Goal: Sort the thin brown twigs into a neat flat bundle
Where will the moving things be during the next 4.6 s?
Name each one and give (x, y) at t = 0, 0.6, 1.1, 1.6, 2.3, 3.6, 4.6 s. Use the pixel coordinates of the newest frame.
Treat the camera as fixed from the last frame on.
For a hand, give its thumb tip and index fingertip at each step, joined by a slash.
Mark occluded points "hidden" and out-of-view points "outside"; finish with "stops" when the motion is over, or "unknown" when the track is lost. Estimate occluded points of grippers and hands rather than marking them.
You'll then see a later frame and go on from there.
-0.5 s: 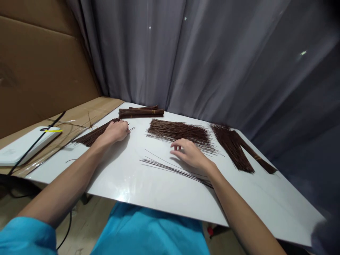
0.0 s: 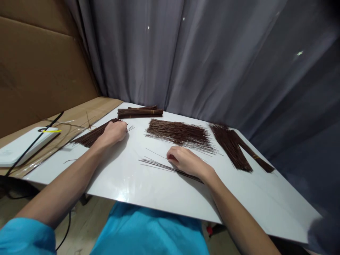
thin brown twig: (169, 159) (175, 152) (183, 150) (174, 173) (172, 172) (168, 180) (164, 153)
straight brown twig: (120, 132) (121, 129) (140, 141) (146, 145) (145, 144) (146, 145) (156, 152)
left hand: (124, 130)/(125, 132) (131, 126)/(131, 125) (160, 136)/(158, 139) (162, 142)/(162, 144) (161, 142)/(161, 145) (162, 146)/(160, 148) (161, 156)/(157, 160)
right hand: (172, 158)/(171, 162) (182, 153)/(175, 155) (184, 137)/(178, 132) (165, 146)/(161, 146) (161, 148)/(160, 146) (160, 149)/(158, 148) (166, 151)/(161, 153)

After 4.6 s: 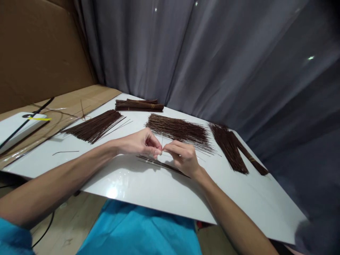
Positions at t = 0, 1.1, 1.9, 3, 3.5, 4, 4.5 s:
thin brown twig: (164, 150) (169, 147) (170, 147) (167, 149) (169, 146) stops
straight brown twig: (157, 150) (163, 145) stops
left hand: (163, 155)/(157, 159) (166, 144)/(160, 150) (166, 147)/(160, 151) (163, 148)/(163, 154) (165, 146)/(161, 151) stops
right hand: (168, 149)/(161, 151) (170, 144)/(167, 149) (174, 144)/(169, 150) (170, 149)/(170, 154) (171, 150)/(174, 157) (173, 150)/(172, 154) (174, 148)/(175, 157)

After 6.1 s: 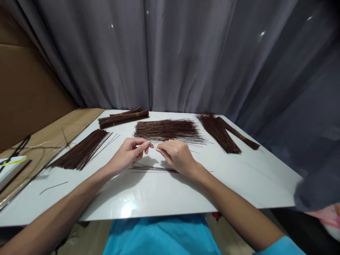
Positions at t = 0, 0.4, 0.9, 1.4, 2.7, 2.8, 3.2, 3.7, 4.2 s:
straight brown twig: (151, 145) (150, 146) (148, 145) (150, 150) (152, 148) (155, 146) (154, 147) (155, 148) (156, 151)
left hand: (151, 142)/(147, 153) (152, 143)/(148, 152) (152, 145)/(147, 154) (151, 146)/(149, 156) (157, 147)/(161, 152) (156, 146)/(162, 148) (152, 147)/(159, 141) (154, 149)/(161, 147) (156, 150)/(162, 149)

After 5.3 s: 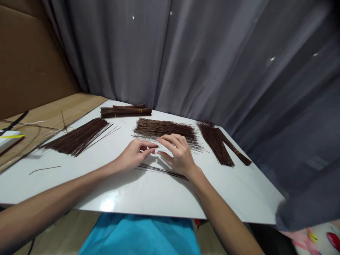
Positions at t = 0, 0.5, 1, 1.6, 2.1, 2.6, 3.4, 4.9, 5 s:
thin brown twig: hidden hidden hidden hidden hidden hidden (175, 146) (161, 154) (161, 151)
left hand: (156, 149)/(161, 148) (157, 152)/(156, 160) (152, 149)/(153, 155) (147, 152)/(148, 158) (145, 153)/(147, 159) (154, 152)/(151, 157) (114, 130)/(110, 128) (116, 124)/(116, 124) (121, 121)/(121, 123)
right hand: (159, 150)/(158, 141) (159, 153)/(157, 150) (160, 147)/(159, 153) (159, 149)/(159, 156) (158, 149)/(157, 154) (159, 151)/(159, 156) (173, 143)/(173, 145) (164, 155)/(162, 156) (164, 152)/(161, 151)

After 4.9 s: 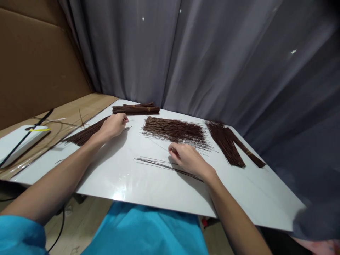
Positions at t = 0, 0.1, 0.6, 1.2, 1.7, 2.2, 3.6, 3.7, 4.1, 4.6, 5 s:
thin brown twig: (169, 151) (169, 148) (167, 151) (170, 177) (170, 178) (172, 178) (166, 177) (167, 177) (159, 150) (160, 148) (161, 147)
straight brown twig: (117, 128) (118, 127) (136, 136) (142, 142) (143, 143) (143, 144) (147, 143) (147, 143) (153, 149) (155, 148) (155, 147)
left hand: (126, 121)/(127, 121) (131, 119)/(131, 120) (155, 133)/(155, 136) (158, 141)/(158, 144) (159, 144)/(159, 146) (159, 145)/(158, 147) (158, 143)/(155, 149) (156, 143)/(154, 149) (152, 151)/(146, 156) (158, 149)/(153, 155) (161, 148)/(154, 156)
right hand: (172, 152)/(170, 153) (172, 149)/(169, 148) (166, 144)/(162, 142) (159, 150)/(157, 149) (158, 149)/(156, 147) (159, 150)/(158, 149) (157, 150)/(157, 153) (157, 150)/(157, 154) (164, 150)/(161, 152) stops

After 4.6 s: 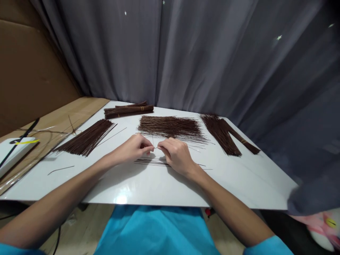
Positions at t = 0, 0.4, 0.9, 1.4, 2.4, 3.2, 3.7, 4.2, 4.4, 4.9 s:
thin brown twig: (157, 147) (157, 146) (157, 146) (157, 145) (156, 146) (159, 146) (161, 157) (158, 146) stops
straight brown twig: (151, 147) (152, 146) (152, 144) (152, 146) (151, 144) (154, 145) (157, 159) (153, 146) (154, 144) (154, 143)
left hand: (155, 148)/(150, 155) (157, 147)/(151, 155) (157, 143)/(155, 148) (156, 146)/(152, 153) (153, 144)/(152, 150) (155, 145)/(155, 151) (153, 163)/(153, 171) (157, 147)/(155, 153) (157, 144)/(156, 150) (157, 142)/(156, 148)
right hand: (161, 147)/(159, 149) (160, 147)/(159, 150) (161, 147)/(159, 151) (163, 147)/(160, 150) (158, 147)/(158, 155) (162, 148)/(160, 151) (163, 153)/(161, 159) (159, 146)/(158, 152) (159, 145)/(157, 150) (160, 146)/(154, 147)

